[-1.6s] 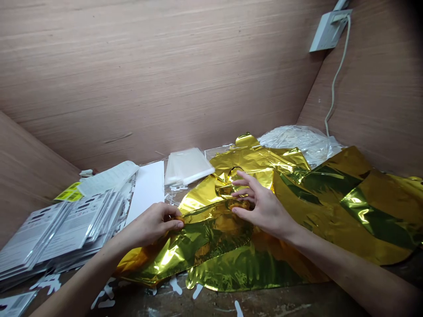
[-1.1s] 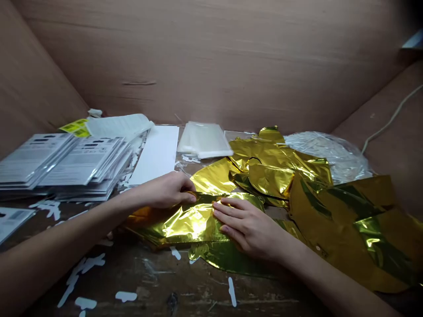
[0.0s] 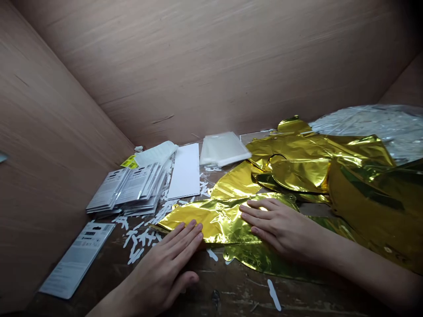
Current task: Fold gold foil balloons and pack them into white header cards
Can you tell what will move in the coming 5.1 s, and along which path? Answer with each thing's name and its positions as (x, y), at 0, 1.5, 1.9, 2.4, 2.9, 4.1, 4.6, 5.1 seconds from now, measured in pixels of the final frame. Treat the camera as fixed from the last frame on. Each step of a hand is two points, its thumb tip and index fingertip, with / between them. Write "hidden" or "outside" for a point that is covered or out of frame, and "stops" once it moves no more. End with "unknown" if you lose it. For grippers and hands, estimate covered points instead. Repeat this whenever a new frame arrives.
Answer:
gold foil balloon: (215, 221) (212, 218) (221, 214) (232, 205) (231, 201) (217, 217) stops
left hand: (192, 270)/(206, 236) (155, 211)/(155, 199) (211, 218)/(196, 201) (222, 182)/(204, 163) unknown
right hand: (253, 229)/(237, 217) (253, 230)/(236, 220) (251, 231)/(236, 219) (251, 231)/(237, 219) (251, 231)/(238, 219) (252, 231)/(242, 225) (253, 224)/(240, 220) (253, 226)/(239, 222)

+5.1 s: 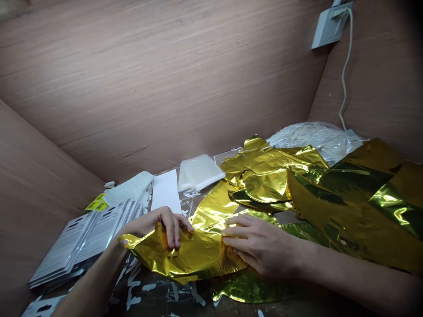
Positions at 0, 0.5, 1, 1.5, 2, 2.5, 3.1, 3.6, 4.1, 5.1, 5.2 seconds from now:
gold foil balloon: (195, 251) (188, 251) (190, 251) (193, 253) (198, 250) (210, 250) (218, 259) (219, 261) (225, 256) (235, 255) (236, 256)
left hand: (169, 250)/(172, 252) (165, 251)/(175, 250) (165, 256)/(177, 249) (169, 254)/(176, 249) (175, 249)/(178, 245) (192, 257)/(198, 235) (208, 256)/(206, 248) (211, 260)/(205, 250) (215, 259)/(221, 230) (224, 287)/(234, 256) (224, 288)/(235, 258)
right hand: (235, 253)/(223, 252) (224, 254)/(203, 246) unknown

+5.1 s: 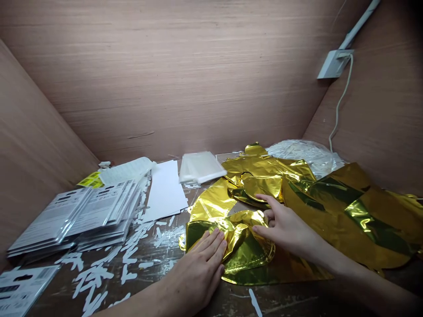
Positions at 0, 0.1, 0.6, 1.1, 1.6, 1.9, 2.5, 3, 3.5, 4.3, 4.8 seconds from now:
gold foil balloon: (233, 241) (234, 242) (235, 242) (230, 233) (224, 233) (221, 233) (208, 230) (207, 228) (209, 237) (204, 240) (211, 238)
left hand: (222, 267)/(233, 242) (221, 267)/(233, 243) (222, 268)/(234, 244) (221, 249)/(230, 229) (222, 253)/(233, 231) (229, 269)/(235, 232) (210, 250)/(213, 260) (208, 254)/(211, 255) (212, 259)/(208, 239) (199, 227)/(191, 214) (212, 246)/(195, 217)
right hand: (255, 225)/(255, 197) (258, 227)/(255, 206) (257, 219)/(259, 227) (250, 210)/(248, 202) (246, 234)/(238, 212) (240, 237)/(225, 218) (216, 247)/(200, 233) (215, 256)/(197, 233) (216, 236)/(202, 244) (224, 258)/(205, 254) (223, 257)/(206, 250)

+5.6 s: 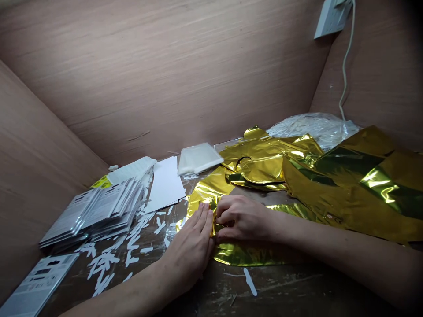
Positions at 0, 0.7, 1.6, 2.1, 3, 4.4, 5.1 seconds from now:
gold foil balloon: (211, 217) (218, 221) (208, 225) (209, 212) (213, 221) (204, 227) (203, 226)
white header card: (166, 183) (166, 183) (166, 183) (166, 182) (186, 211) (200, 211) (192, 205)
left hand: (213, 236)/(216, 213) (219, 241)/(222, 211) (214, 253)/(206, 198) (167, 204)/(160, 211) (207, 263)/(198, 266) (198, 253)/(207, 228) (205, 266)/(207, 229)
right hand: (216, 235)/(224, 233) (222, 214)/(214, 214) (208, 209)/(205, 197) (206, 196)/(208, 180) (208, 205)/(210, 188) (195, 195)/(192, 178) (191, 194)/(188, 189)

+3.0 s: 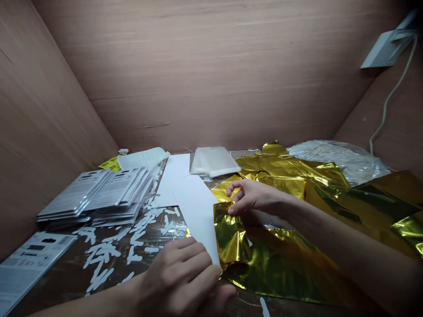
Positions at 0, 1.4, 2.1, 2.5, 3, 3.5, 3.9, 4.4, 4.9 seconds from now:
gold foil balloon: (231, 234) (217, 237) (216, 236) (216, 236) hidden hidden hidden hidden hidden
white header card: (202, 216) (207, 216) (201, 209) (206, 207) (223, 238) (218, 240) (211, 229) (220, 181) (215, 185)
left hand: (233, 286)/(219, 286) (208, 265)/(219, 238) (217, 283)/(220, 240) (217, 284)/(220, 241) (218, 279)/(228, 249) (193, 239)/(186, 243) (198, 209)/(194, 214) (204, 172)/(201, 177) (206, 178)/(206, 182)
right hand: (229, 215)/(230, 197) (209, 200)/(207, 180) (208, 199)/(206, 193) (211, 200)/(205, 198) (216, 213)/(216, 211) (218, 228)/(202, 209) (212, 213)/(204, 198) (238, 181)/(240, 195) (253, 193)/(235, 201)

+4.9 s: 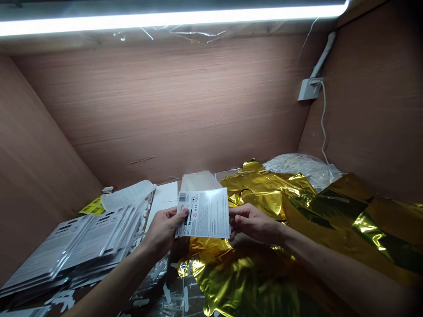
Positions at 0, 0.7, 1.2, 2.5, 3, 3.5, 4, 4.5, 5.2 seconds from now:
white header card: (204, 213) (206, 211) (214, 215) (221, 209) (236, 184) (224, 199) (220, 211) (227, 200) (231, 198)
clear plastic sleeve: hidden hidden hidden hidden (201, 185) (184, 175) (177, 185) (184, 192) (189, 196)
left hand: (192, 211)/(194, 214) (195, 215)/(196, 212) (196, 220)/(194, 226) (199, 224)/(206, 222) (200, 190)/(192, 193) (188, 180)/(189, 180) (188, 189)/(187, 185) (196, 196)/(199, 193) (203, 203)/(208, 201)
right hand: (233, 220)/(221, 229) (234, 201)/(224, 218) (228, 208)/(232, 218) (238, 199)/(237, 209) (249, 189)/(247, 192) (238, 197)/(236, 203) (235, 204)/(235, 213) (242, 196)/(245, 207) (246, 194)/(250, 203)

